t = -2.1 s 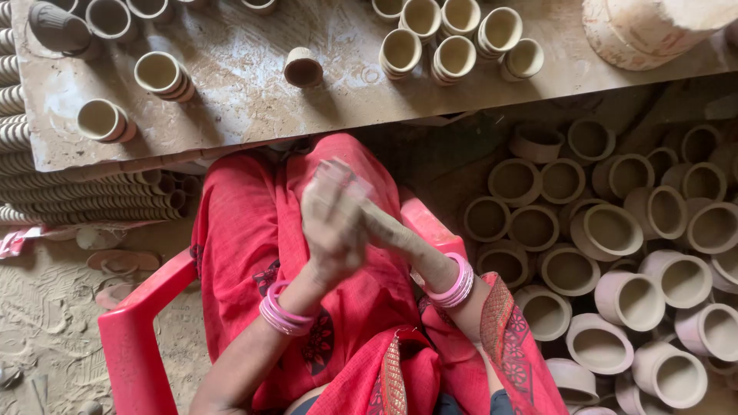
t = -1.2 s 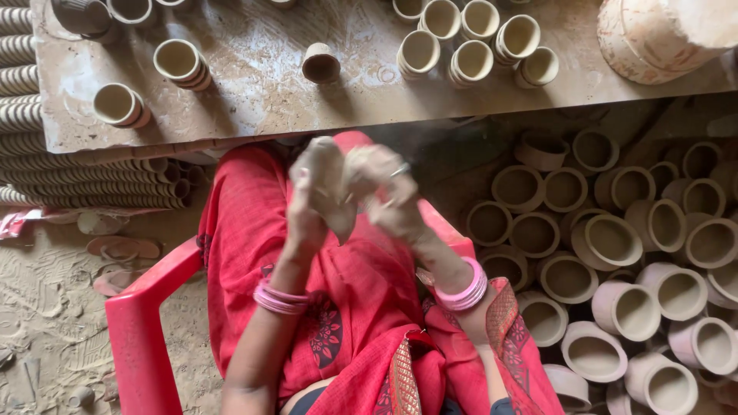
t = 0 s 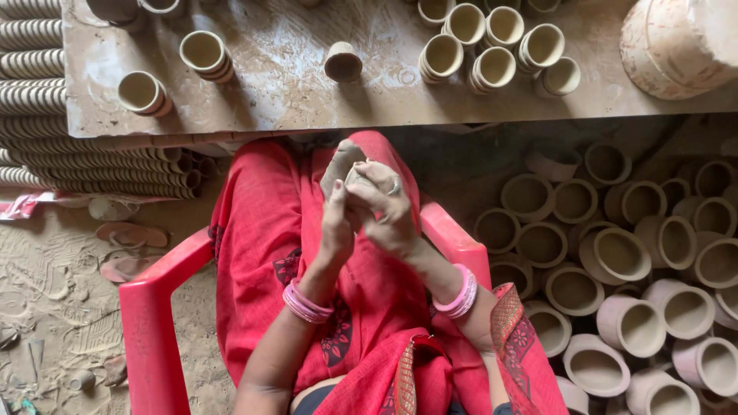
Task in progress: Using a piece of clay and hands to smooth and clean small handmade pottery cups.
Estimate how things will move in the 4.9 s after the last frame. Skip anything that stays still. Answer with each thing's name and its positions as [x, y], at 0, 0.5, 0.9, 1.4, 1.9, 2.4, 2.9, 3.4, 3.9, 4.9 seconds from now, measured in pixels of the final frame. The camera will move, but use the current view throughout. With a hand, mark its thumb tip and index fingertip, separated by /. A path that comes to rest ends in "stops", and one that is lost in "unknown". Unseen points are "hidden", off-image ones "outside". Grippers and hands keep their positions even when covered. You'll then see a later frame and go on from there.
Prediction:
flat grey clay piece: [341, 168] [311, 177] [311, 176] [314, 173] [355, 195] [332, 195] [304, 194] [337, 217] [332, 211] [353, 217]
small pale clay cup: [363, 184] [404, 188] [405, 190] [398, 192] [397, 194] [396, 195] [392, 190] [392, 188] [391, 188] [397, 193]
left hand: [322, 178]/[337, 146] [294, 176]/[311, 155] [299, 179]/[309, 154] [324, 189]/[314, 146] [421, 220]/[426, 179] [343, 179]/[343, 145] [333, 210]/[336, 175] [397, 221]/[402, 189] [395, 220]/[398, 189] [392, 238]/[397, 208]
right hand: [355, 203]/[352, 184] [425, 153]/[384, 175] [418, 160]/[383, 176] [411, 162]/[380, 177] [397, 179]/[373, 166] [376, 195]/[384, 180] [407, 167]/[377, 178] [405, 172]/[377, 180] [404, 174]/[376, 183] [411, 173]/[380, 188]

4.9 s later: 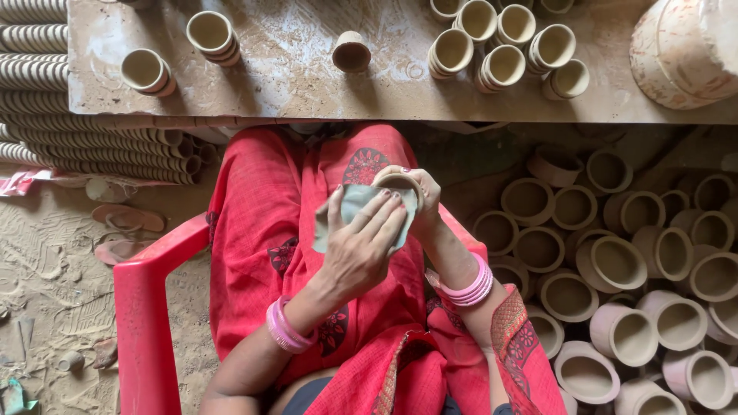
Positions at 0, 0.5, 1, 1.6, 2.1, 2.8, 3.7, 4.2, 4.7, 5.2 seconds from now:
flat grey clay piece: [355, 213] [327, 200] [342, 211] [313, 207] [309, 215] hidden hidden [359, 221] [342, 192] [305, 178]
small pale clay cup: [400, 191] [391, 196] [395, 199] [404, 201] [405, 194] [391, 205] [393, 186] [391, 197] [382, 182] [418, 180]
left hand: [394, 235]/[400, 205] [385, 224]/[395, 203] [377, 228]/[399, 207] [308, 207]/[320, 172] [301, 212]/[310, 180] [386, 246]/[398, 213] [386, 211]/[387, 206] [391, 218]/[393, 206] [371, 211]/[382, 196] [309, 187]/[308, 156]
right hand: [414, 171]/[382, 186] [402, 174]/[382, 183] [413, 180]/[388, 184] [422, 170]/[392, 182] [406, 169]/[385, 187] [405, 188]/[381, 185] [395, 180]/[388, 164] [402, 176]/[381, 184] [391, 170]/[387, 180] [447, 150]/[400, 179]

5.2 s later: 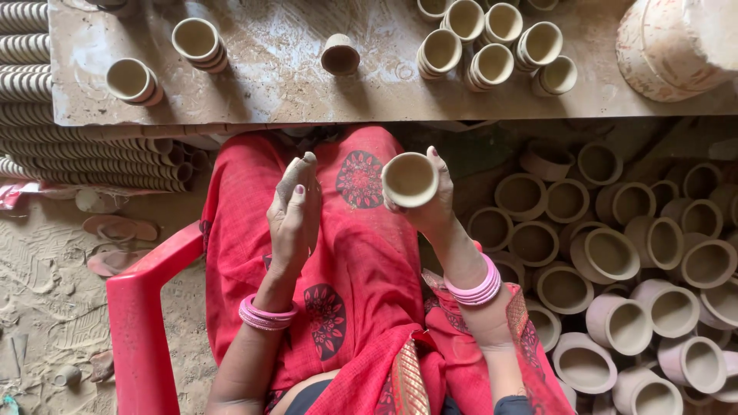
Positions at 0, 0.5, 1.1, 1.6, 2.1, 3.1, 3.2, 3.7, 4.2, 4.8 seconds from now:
flat grey clay piece: [295, 180] [336, 196] [332, 175] [257, 187] [259, 191] [261, 194] [260, 195] [261, 195] [298, 176] [343, 169]
small pale clay cup: [409, 180] [368, 173] [357, 183] [403, 190] [388, 167] [412, 156] [411, 156] [405, 160] [396, 170] [391, 177]
left hand: [299, 190]/[297, 158] [313, 182]/[324, 155] [322, 188]/[323, 153] [217, 177]/[246, 155] [220, 181]/[246, 159] [223, 182]/[249, 161] [223, 182]/[249, 161] [224, 183]/[249, 162] [284, 176]/[301, 142] [383, 202]/[373, 158]
right hand: [437, 149]/[391, 179] [374, 197]/[355, 174] [381, 188]/[369, 196] [423, 155]/[376, 177] [418, 153]/[376, 149] [426, 150]/[394, 143] [425, 146]/[396, 144] [407, 155]/[391, 152] [393, 167]/[378, 159] [383, 174]/[381, 180]

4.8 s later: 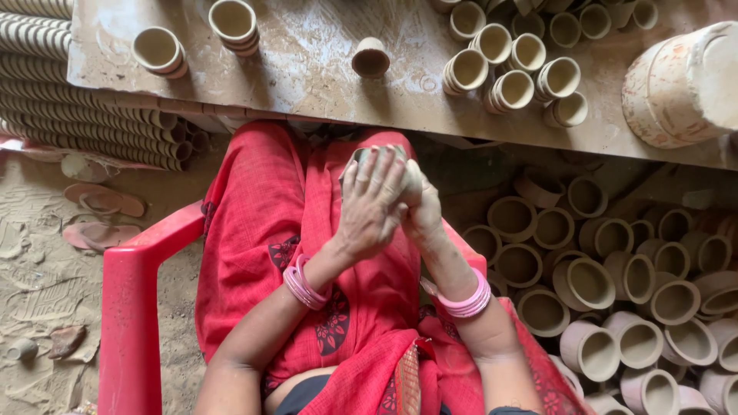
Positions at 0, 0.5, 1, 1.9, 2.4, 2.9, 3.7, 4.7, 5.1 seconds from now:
flat grey clay piece: [369, 167] [368, 182] [365, 186] [363, 193] [327, 160] [360, 197] [350, 192] [337, 176] [335, 176]
small pale clay cup: [408, 181] [409, 169] [407, 174] [404, 173] [400, 180] [390, 183] [388, 190] [426, 185] [375, 208]
left hand: [403, 204]/[401, 160] [405, 200]/[407, 169] [399, 204]/[401, 171] [403, 209]/[402, 180] [332, 165]/[337, 139] [348, 180]/[368, 165] [337, 179]/[361, 159] [334, 189]/[343, 152] [352, 192]/[343, 152]
right hand: [401, 178]/[398, 183] [408, 173]/[402, 163] [409, 170]/[403, 161] [408, 169]/[404, 160] [397, 178]/[393, 163] [388, 183]/[395, 162] [398, 180]/[396, 175] [411, 184]/[401, 185] [358, 204]/[352, 209]

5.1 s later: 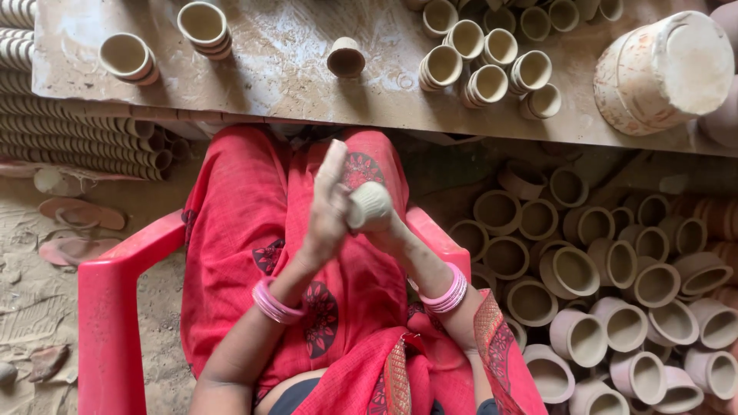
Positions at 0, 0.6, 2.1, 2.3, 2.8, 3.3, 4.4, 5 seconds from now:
flat grey clay piece: [330, 174] [328, 174] [258, 156] [259, 158] [267, 165] [263, 169] [260, 163] [256, 164]
small pale clay cup: [369, 206] [402, 182] [401, 73] [447, 93] [580, 112] [571, 99] [563, 98] [563, 98]
small brown clay cup: [346, 58] [346, 58] [346, 58] [346, 58] [346, 58] [346, 58] [366, 58] [417, 97]
left hand: [346, 191]/[338, 150] [339, 191]/[332, 149] [222, 132]/[257, 122] [222, 133]/[256, 123] [234, 136]/[265, 129] [231, 140]/[260, 134] [225, 137]/[258, 126] [220, 139]/[253, 129]
right hand: [352, 202]/[345, 207] [389, 180]/[387, 193] [409, 100]/[401, 110] [449, 120]/[440, 127] [562, 132]/[550, 134] [562, 117]/[550, 121] [361, 85]/[372, 63] [439, 100]/[416, 98]

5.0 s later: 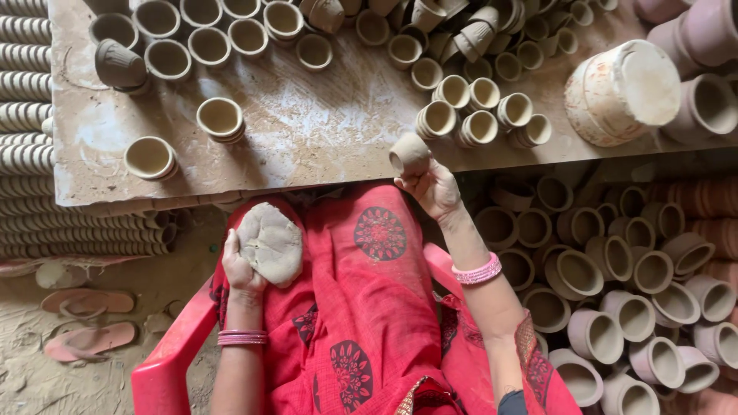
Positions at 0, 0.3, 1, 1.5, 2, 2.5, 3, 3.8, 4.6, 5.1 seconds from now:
flat grey clay piece: [270, 242] [268, 246] [277, 246] [366, 215] [339, 212] [330, 222] hidden hidden [325, 224] [325, 237]
small brown clay cup: [409, 153] [467, 172] [485, 181] [396, 187] [368, 195] [361, 200] [353, 204] [360, 201] [376, 206] [369, 212]
left hand: [232, 228]/[261, 210] [230, 231]/[259, 213] [238, 234]/[266, 214] [342, 198]/[360, 177] [314, 209]/[331, 174] [374, 206]/[355, 177] [348, 203]/[328, 171] [361, 227]/[340, 195] [326, 233]/[325, 191] [371, 228]/[348, 193]
right hand: [430, 154]/[409, 154] [498, 165]/[453, 170] [518, 172]/[471, 172] [430, 184]/[387, 177] [384, 222]/[374, 206] [371, 227]/[360, 215] [364, 228]/[355, 220] [361, 225]/[352, 217] [387, 235]/[383, 217] [373, 235]/[365, 226]

